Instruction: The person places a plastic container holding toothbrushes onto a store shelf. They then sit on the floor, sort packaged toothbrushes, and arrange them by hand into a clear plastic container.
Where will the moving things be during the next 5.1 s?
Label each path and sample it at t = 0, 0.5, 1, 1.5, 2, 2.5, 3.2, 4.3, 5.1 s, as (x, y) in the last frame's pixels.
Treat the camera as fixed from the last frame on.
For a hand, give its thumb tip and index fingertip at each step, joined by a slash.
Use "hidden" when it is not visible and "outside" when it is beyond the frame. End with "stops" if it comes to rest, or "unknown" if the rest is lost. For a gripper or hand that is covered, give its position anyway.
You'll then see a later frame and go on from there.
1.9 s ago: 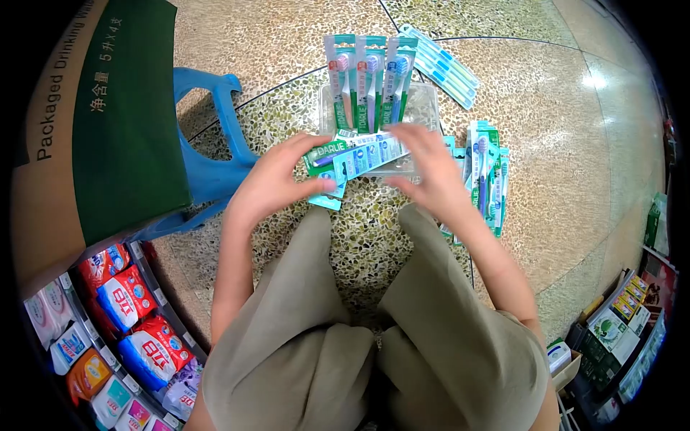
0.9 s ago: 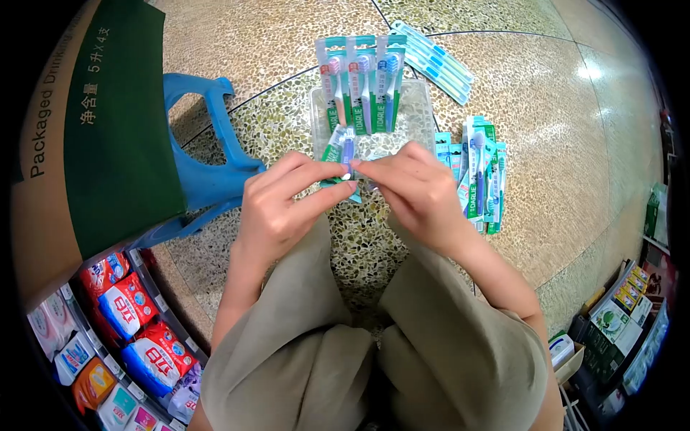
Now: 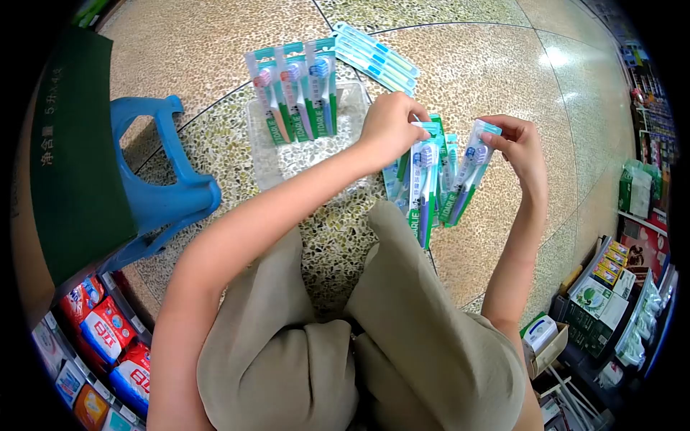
purple toothbrush in green Darlie pack: (470, 172) (478, 166) (366, 88) (350, 87) (348, 81) (345, 84) (346, 77) (345, 70) (343, 70)
purple toothbrush in green Darlie pack: (422, 192) (406, 167) (344, 161) stops
purple toothbrush in green Darlie pack: (433, 181) (423, 166) (406, 159) stops
peach toothbrush in green Darlie pack: (268, 97) (268, 97) (268, 97) (268, 97) (268, 97) (262, 106) (263, 93) (264, 84) (265, 84)
blue toothbrush in green Darlie pack: (321, 87) (321, 87) (321, 87) (321, 87) (316, 87) (309, 88) (305, 80) stops
left hand: (423, 134)/(422, 122) (421, 116)/(410, 99) (290, 137)/(295, 125) (339, 163)/(334, 147) (342, 160)/(326, 139) (328, 155)/(315, 151) (314, 153)/(305, 136) (306, 141)/(305, 121) (306, 144)/(301, 130)
right hand: (484, 138)/(480, 122) (505, 122)/(501, 96) (368, 46)/(359, 27) (346, 52)/(335, 39) (348, 47)/(338, 31) (343, 51)/(340, 31) (351, 41)/(340, 26) (347, 41)/(349, 25) (328, 138)/(317, 133)

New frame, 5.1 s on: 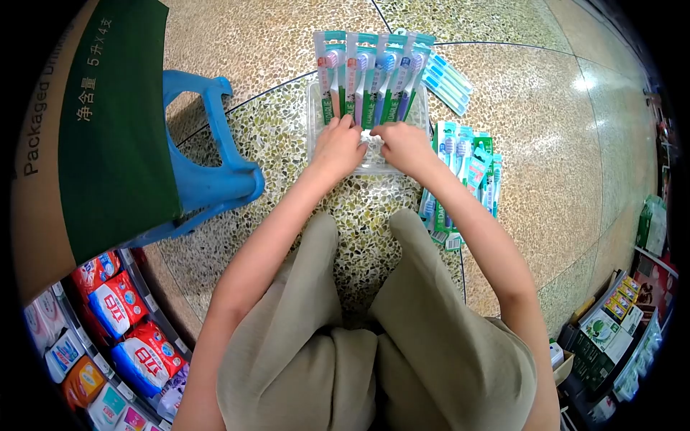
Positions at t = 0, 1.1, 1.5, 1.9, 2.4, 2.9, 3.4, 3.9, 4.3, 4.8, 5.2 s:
purple toothbrush in green Darlie pack: (445, 164) (445, 164) (445, 164) (445, 164) (445, 164) (445, 164) (445, 164) (445, 164) (445, 164) (445, 164) (451, 181)
peach toothbrush in green Darlie pack: (331, 79) (331, 79) (332, 82) (326, 78) (322, 87) stops
left hand: (364, 145)/(359, 130) (364, 149)/(358, 131) (370, 150)/(362, 140) (366, 150)/(360, 134) (369, 166)/(358, 138) (372, 170)/(354, 135) (370, 162)/(357, 135) (370, 162)/(358, 136) (369, 160)/(358, 133) (372, 155)/(360, 129) (378, 151)/(366, 124)
right hand: (387, 142)/(376, 137) (384, 132)/(376, 125) (379, 141)/(373, 137) (373, 146)/(368, 134) (378, 148)/(364, 132) (379, 148)/(365, 128) (380, 148)/(365, 130) (381, 146)/(370, 136) (466, 146)/(466, 142) (447, 149)/(466, 136) (439, 151)/(459, 135)

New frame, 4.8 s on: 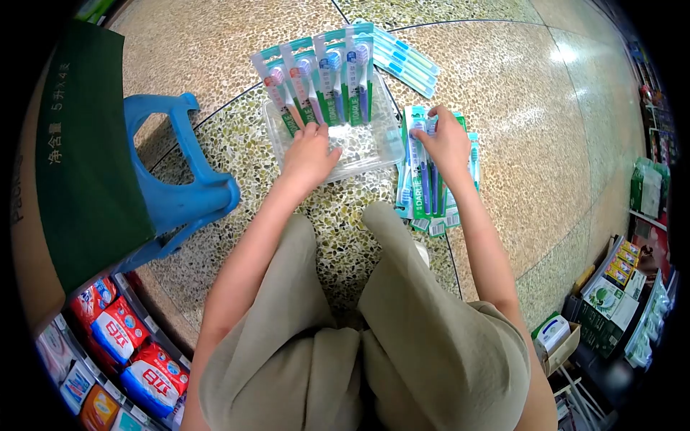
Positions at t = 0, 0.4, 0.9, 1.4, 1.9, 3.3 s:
purple toothbrush in green Darlie pack: (420, 166) (414, 167) (433, 159) (404, 83) (362, 85) (367, 85)
left hand: (338, 150)/(324, 125) (343, 145)/(329, 119) (352, 142)/(327, 116) (353, 142)/(328, 120) (373, 150)/(357, 139) (375, 138)/(358, 129)
right hand: (416, 134)/(434, 118) (408, 137)/(428, 118) (433, 123)/(454, 98) (420, 62)/(445, 11) (355, 78)/(364, 36) (423, 144)/(439, 125)

